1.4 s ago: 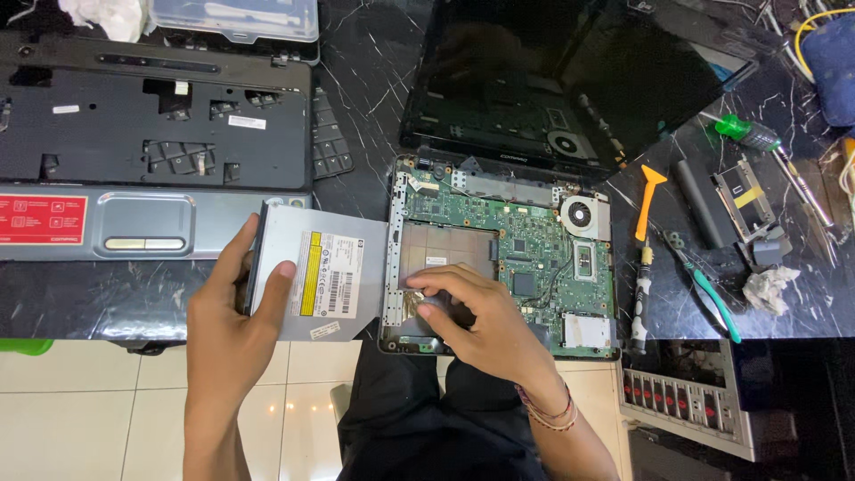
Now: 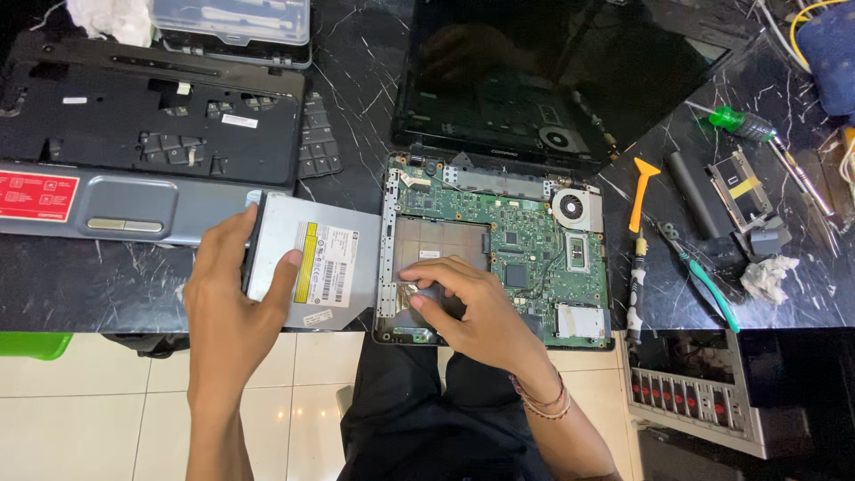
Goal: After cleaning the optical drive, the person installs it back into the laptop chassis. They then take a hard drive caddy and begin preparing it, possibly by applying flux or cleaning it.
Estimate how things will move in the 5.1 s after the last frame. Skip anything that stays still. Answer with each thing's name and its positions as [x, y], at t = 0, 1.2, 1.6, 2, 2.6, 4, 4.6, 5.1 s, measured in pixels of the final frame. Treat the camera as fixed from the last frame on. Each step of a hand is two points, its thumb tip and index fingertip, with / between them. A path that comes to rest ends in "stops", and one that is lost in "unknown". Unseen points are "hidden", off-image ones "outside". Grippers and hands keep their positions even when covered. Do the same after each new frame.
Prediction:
silver optical drive: [315, 265] [313, 262] [309, 263] [314, 275] [312, 274] [320, 276] stops
laptop palmrest cover with red sticker: [136, 144] [136, 144] [127, 134] [121, 131] [145, 109] [154, 115] stops
left hand: [289, 256]/[254, 208] [247, 290]/[257, 231] [211, 307]/[253, 248] [237, 246]/[243, 231] [246, 226]/[263, 204] [342, 336]/[278, 253] [319, 342]/[282, 269] [325, 342]/[284, 272]
right hand: [415, 299]/[400, 280] [351, 348]/[356, 293] [326, 338]/[313, 280] [340, 340]/[318, 293] [336, 337]/[323, 292] [397, 354]/[393, 270] [406, 318]/[399, 288] [409, 316]/[402, 290]

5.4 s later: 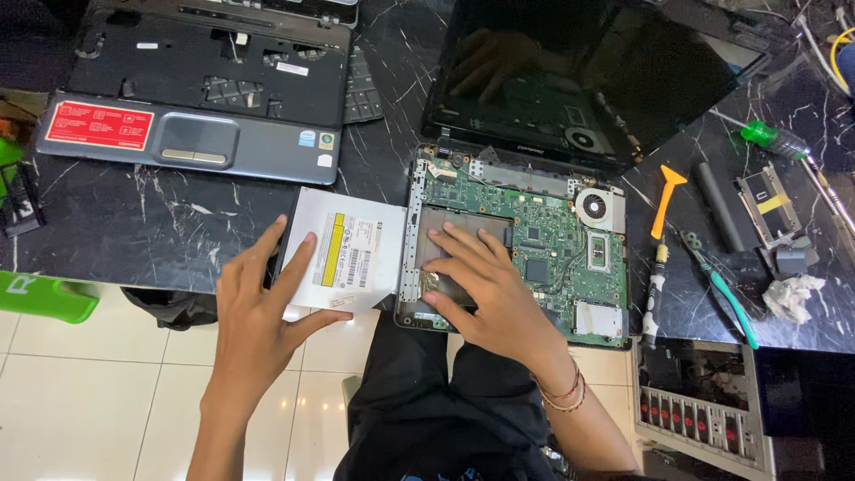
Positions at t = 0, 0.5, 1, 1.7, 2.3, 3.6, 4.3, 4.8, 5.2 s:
silver optical drive: [342, 253] [345, 251] [347, 246] [347, 249] [363, 249] [427, 258] [456, 262] stops
left hand: [344, 313]/[311, 241] [373, 328]/[303, 206] [376, 312]/[327, 208] [371, 315]/[329, 214] [375, 322]/[337, 222] [392, 323]/[375, 246] [383, 286]/[407, 249] [383, 272]/[400, 229] [386, 272]/[397, 227]
right hand: [428, 298]/[422, 273] [424, 304]/[420, 266] [424, 301]/[422, 277] [425, 301]/[422, 277] [435, 292]/[431, 252] [492, 268]/[468, 253] [549, 273]/[509, 253] [569, 274]/[555, 258] [570, 282]/[559, 267]

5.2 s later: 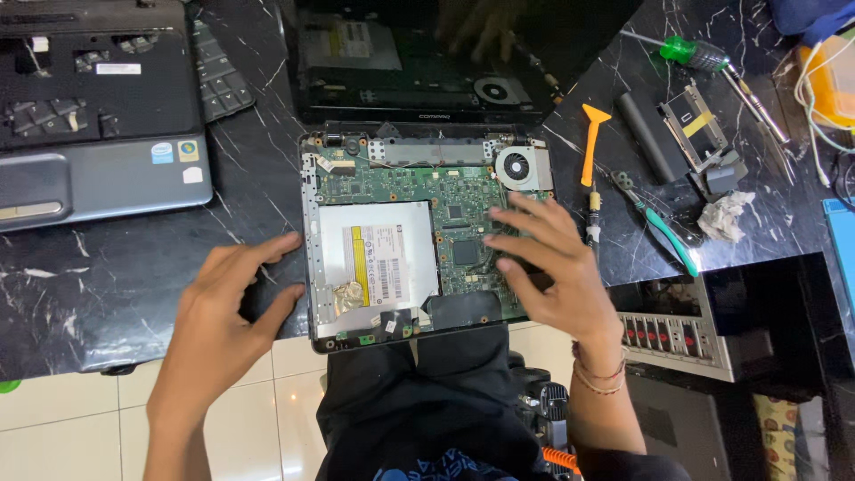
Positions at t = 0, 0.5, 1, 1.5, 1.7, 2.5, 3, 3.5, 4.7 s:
silver optical drive: [374, 262] [373, 265] [373, 265] [375, 262] [374, 264] [370, 265] [366, 264] [363, 255] [360, 221]
open laptop with exposed motherboard: [429, 196] [429, 196] [429, 196] [429, 196] [429, 196] [429, 196] [429, 196] [429, 196] [409, 153]
left hand: [295, 293]/[296, 240] [300, 295]/[302, 238] [297, 295]/[305, 234] [316, 276]/[296, 239] [306, 270]/[301, 236] [345, 234]/[309, 192] [345, 236]/[322, 200] [339, 237]/[327, 207] [256, 8]/[268, 22]
right hand: [500, 258]/[486, 246] [513, 262]/[491, 253] [514, 263]/[489, 255] [518, 260]/[493, 252] [518, 262]/[490, 254] [518, 262]/[492, 253] [515, 263]/[490, 253] [515, 267]/[497, 260] [562, 97]/[557, 59]

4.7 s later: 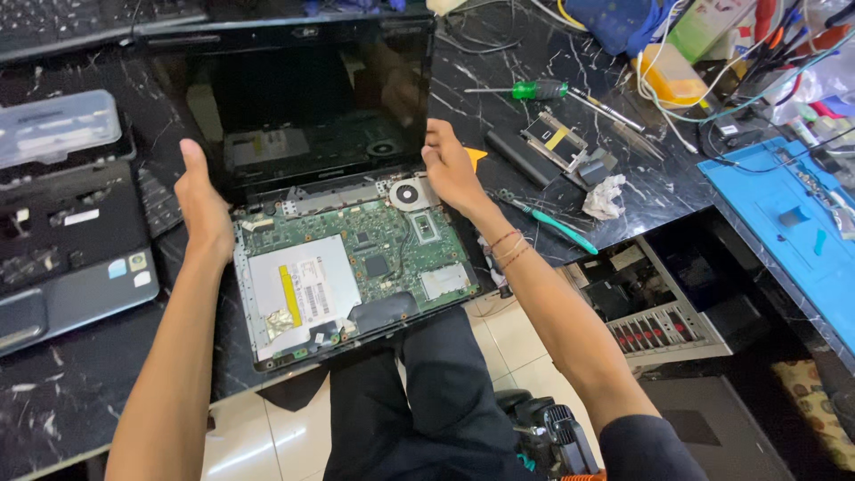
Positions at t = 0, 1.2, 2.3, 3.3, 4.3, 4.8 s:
left hand: [188, 152]/[205, 159] [183, 147]/[208, 186] [187, 140]/[218, 133] [185, 140]/[221, 136] [186, 143]/[199, 178] [186, 142]/[201, 179]
right hand: [434, 149]/[420, 125] [428, 129]/[413, 120] [416, 130]/[424, 152] [414, 131]/[425, 153] [423, 137]/[420, 121] [423, 142]/[416, 118]

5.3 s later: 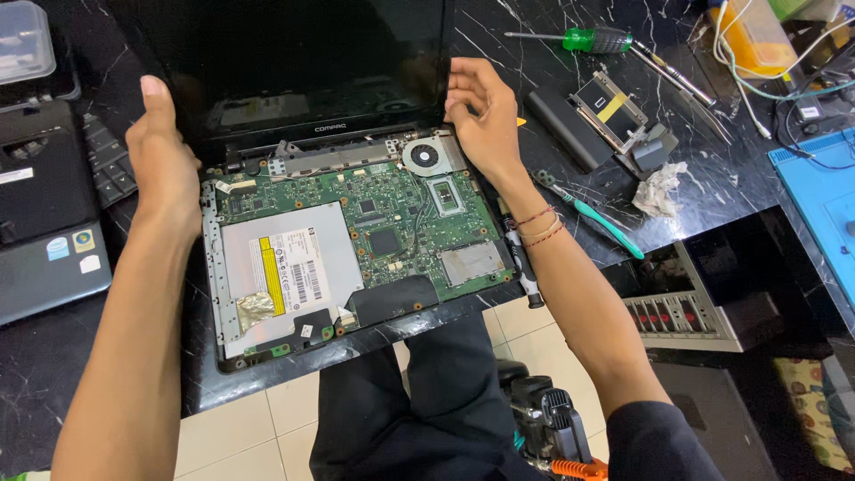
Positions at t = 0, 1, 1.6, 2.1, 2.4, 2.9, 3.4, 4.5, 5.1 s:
small strip of clear tape: hidden [440, 304] [445, 309] [447, 310] [446, 318] [484, 315] [515, 324] [541, 363] [521, 353]
left hand: [145, 82]/[158, 139] [134, 80]/[152, 132] [429, 305]/[427, 309] [439, 294]/[443, 300] [435, 304]/[441, 311] [479, 329]/[480, 329] [506, 336]/[504, 330] [521, 389]/[531, 375] [503, 365]/[508, 360]
right hand: [456, 102]/[444, 69] [446, 299]/[449, 295] [468, 300]/[473, 302] [453, 297]/[457, 290] [450, 299]/[453, 301] [484, 316]/[483, 318] [527, 352]/[529, 320] [553, 355]/[545, 355] [533, 345]/[526, 345]

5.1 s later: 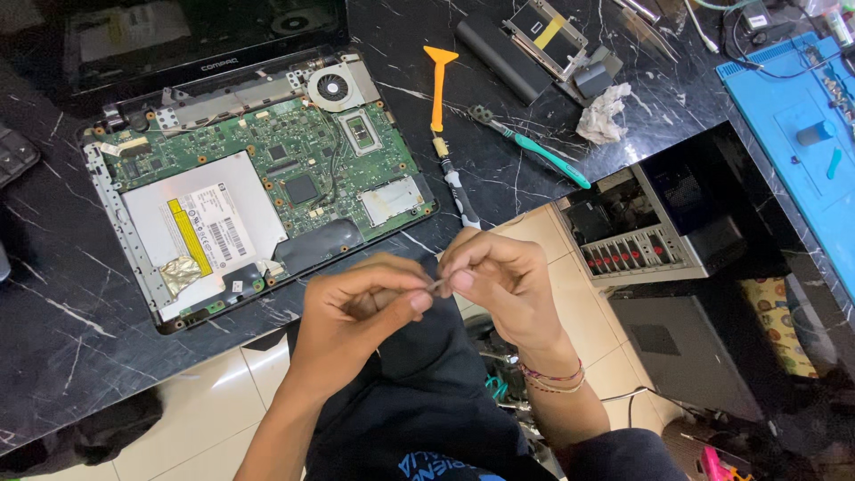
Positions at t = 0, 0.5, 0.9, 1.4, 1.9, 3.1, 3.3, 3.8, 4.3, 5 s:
small strip of clear tape: [438, 285] [394, 241] [397, 231] [405, 231] [379, 255] [315, 262] [279, 256] [257, 252] [248, 261] [249, 256]
left hand: [425, 301]/[429, 294] [359, 261]/[362, 260] [346, 244]/[354, 245] [359, 218]/[369, 228] [369, 260]/[374, 258] [211, 272]/[204, 257] [213, 261]/[217, 243] [221, 270]/[231, 236] [221, 271]/[232, 241] [222, 271]/[234, 242]
right hand: [453, 276]/[449, 278] [431, 254]/[426, 254] [421, 245]/[416, 240] [434, 237]/[428, 232] [408, 257]/[394, 251] [337, 267]/[335, 260] [301, 256]/[305, 258] [277, 250]/[286, 254] [268, 255]/[278, 256] [294, 246]/[259, 243]

